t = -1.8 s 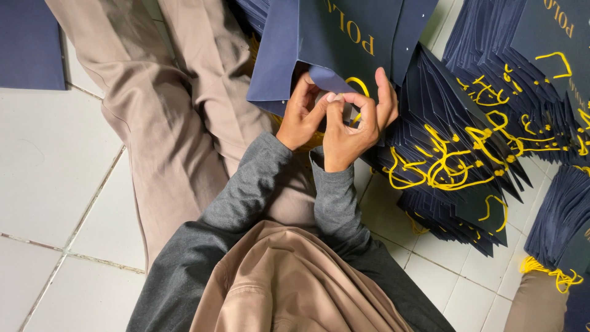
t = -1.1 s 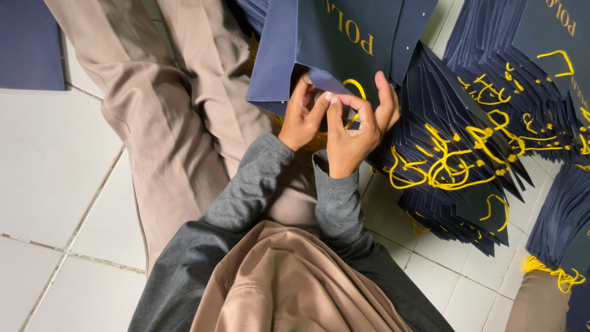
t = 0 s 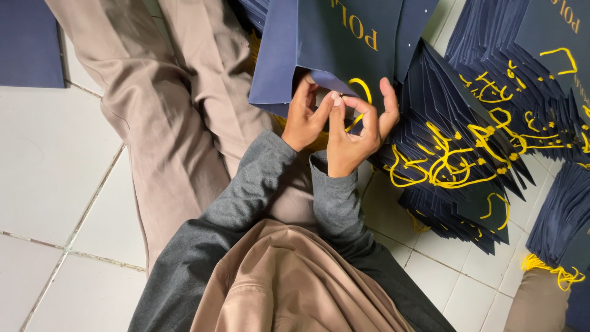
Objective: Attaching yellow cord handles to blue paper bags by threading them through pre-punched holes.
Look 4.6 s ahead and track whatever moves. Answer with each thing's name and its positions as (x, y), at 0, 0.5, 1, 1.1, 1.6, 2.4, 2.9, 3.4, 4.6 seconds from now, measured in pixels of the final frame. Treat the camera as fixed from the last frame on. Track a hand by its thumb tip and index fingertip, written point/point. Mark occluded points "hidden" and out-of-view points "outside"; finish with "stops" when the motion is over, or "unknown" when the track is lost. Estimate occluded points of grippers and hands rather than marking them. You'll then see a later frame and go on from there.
navy blue POLO paper bag: (329, 41) (331, 41) (332, 41) (331, 41) (332, 42) (327, 43) (311, 50) (307, 53) (303, 54)
yellow cord handle: (364, 87) (363, 88) (368, 87) (368, 86) (368, 87) (342, 73) (298, 68) (326, 55) (306, 57)
left hand: (337, 96)/(331, 83) (336, 99)/(331, 87) (339, 98)/(335, 84) (339, 99)/(335, 84) (341, 100)/(334, 85) (328, 83)/(318, 63) (294, 76)/(278, 44) (315, 119)/(313, 97) (304, 115)/(298, 85)
right hand: (338, 96)/(342, 98) (343, 93)/(346, 91) (347, 96)/(348, 99) (346, 97)/(346, 99) (348, 97)/(349, 99) (293, 160)/(297, 158) (287, 141)/(292, 119) (350, 83)/(376, 46) (319, 115)/(319, 103)

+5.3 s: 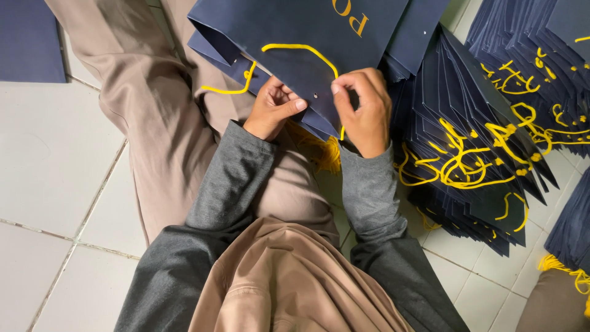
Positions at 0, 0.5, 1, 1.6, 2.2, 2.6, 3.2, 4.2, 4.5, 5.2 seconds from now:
yellow cord handle: (300, 47) (298, 46) (299, 45) (298, 49) (298, 40) (295, 31) (293, 32) (296, 26) stops
left hand: (302, 107)/(296, 77) (298, 105)/(293, 79) (299, 104)/(293, 76) (296, 103)/(289, 74) (294, 97)/(297, 70) (299, 92)/(302, 69) (299, 89)/(301, 69) (307, 97)/(305, 66) (311, 93)/(306, 66) (311, 94)/(307, 67)
right hand: (338, 84)/(335, 82) (318, 98)/(315, 90) (358, 92)/(341, 85) (332, 91)/(325, 87) (320, 85)/(317, 87) (321, 81)/(312, 75) (315, 78)/(321, 80) (326, 95)/(325, 80) stops

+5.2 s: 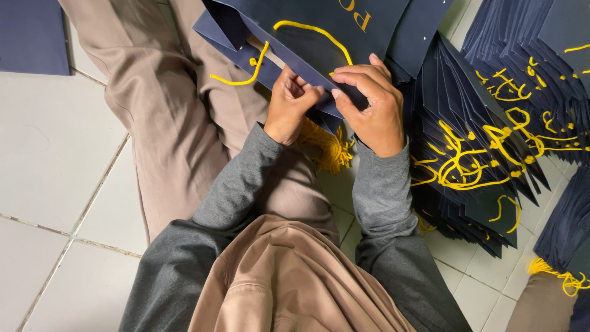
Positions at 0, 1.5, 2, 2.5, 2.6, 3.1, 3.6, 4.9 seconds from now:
yellow cord handle: (312, 29) (312, 29) (315, 28) (315, 23) (316, 26) (310, 23) (308, 18) (309, 16)
left hand: (319, 94)/(316, 68) (318, 93)/(315, 65) (324, 93)/(318, 64) (321, 91)/(319, 62) (318, 94)/(321, 65) (322, 90)/(318, 66) (322, 86)/(319, 68) (326, 85)/(329, 74)
right hand: (338, 93)/(336, 81) (337, 94)/(337, 80) (342, 93)/(341, 79) (350, 83)/(342, 66) (345, 79)/(342, 72) (343, 72)/(341, 69) (343, 81)/(344, 73) (346, 78)/(347, 70)

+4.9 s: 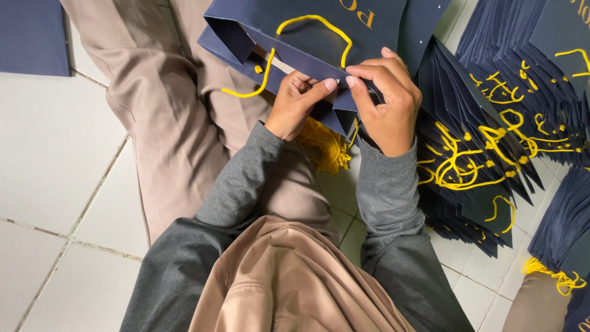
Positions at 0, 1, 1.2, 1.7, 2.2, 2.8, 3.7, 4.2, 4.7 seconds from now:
yellow cord handle: (313, 18) (315, 16) (316, 15) (319, 13) (327, 12) (330, 22) (334, 26) (335, 25) (317, 62)
left hand: (329, 87)/(332, 76) (329, 86)/(322, 63) (329, 86)/(320, 57) (333, 89)/(328, 63) (342, 90)/(337, 62) (346, 97)/(338, 72) (349, 100)/(339, 77) (347, 92)/(337, 75) (328, 86)/(325, 72)
right hand: (350, 79)/(352, 71) (350, 80)/(353, 73) (350, 78)/(353, 74) (347, 84)/(349, 76) (344, 97)/(349, 91) (351, 91)/(355, 96) (352, 97)/(355, 103) (346, 106)/(349, 112) (330, 149)/(333, 154)

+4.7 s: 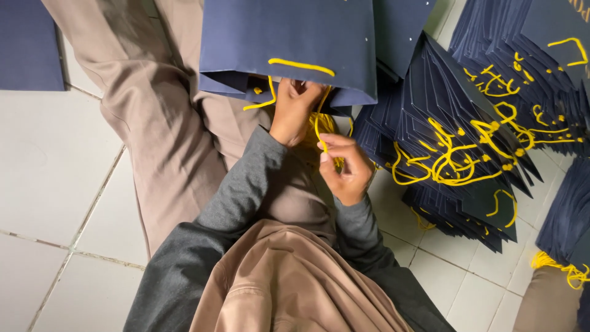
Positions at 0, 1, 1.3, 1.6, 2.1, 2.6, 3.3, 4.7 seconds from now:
navy blue POLO paper bag: (289, 43) (271, 64) (270, 64) (269, 64) (268, 63) (271, 63) (275, 63) (278, 62)
yellow cord handle: (304, 66) (269, 92) (267, 91) (265, 91) (263, 91) (266, 90) (275, 91) (279, 91)
left hand: (319, 88)/(315, 75) (278, 122)/(272, 105) (275, 119)/(262, 101) (273, 115)/(272, 101) (279, 120)/(277, 114) (275, 116)/(273, 115) (277, 117)/(275, 115) (277, 126)/(272, 124)
right hand: (322, 152)/(325, 157) (291, 112)/(291, 110) (284, 114)/(285, 109) (283, 115)/(282, 112) (288, 112)/(285, 113) (287, 118)/(288, 107) (299, 112)/(283, 109) (277, 128)/(279, 117)

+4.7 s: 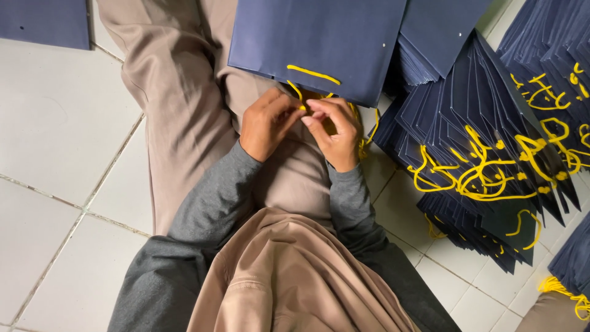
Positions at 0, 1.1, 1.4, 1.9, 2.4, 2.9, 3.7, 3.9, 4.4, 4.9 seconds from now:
navy blue POLO paper bag: (316, 41) (313, 38) (315, 36) (319, 36) (321, 36) (327, 34) (332, 33) (342, 30) stops
yellow cord handle: (313, 74) (308, 71) (311, 71) (315, 70) (317, 70) (326, 67) (333, 66) (345, 61) (338, 66) (336, 66)
left hand: (304, 111)/(299, 108) (271, 96)/(273, 92) (275, 94)/(274, 91) (273, 87)/(269, 86) (280, 90)/(276, 88) (273, 86)/(273, 87) (292, 90)/(288, 82) (289, 90)/(286, 88) (295, 100)/(290, 91) (287, 100)/(286, 95)
right hand: (305, 114)/(308, 102) (284, 84)/(281, 82) (281, 82)/(279, 80) (286, 85)/(282, 83) (288, 85)/(285, 84) (291, 85)/(288, 84) (293, 83)/(292, 84) (307, 76)/(306, 77) (292, 89)/(293, 87) (312, 82)/(311, 79)

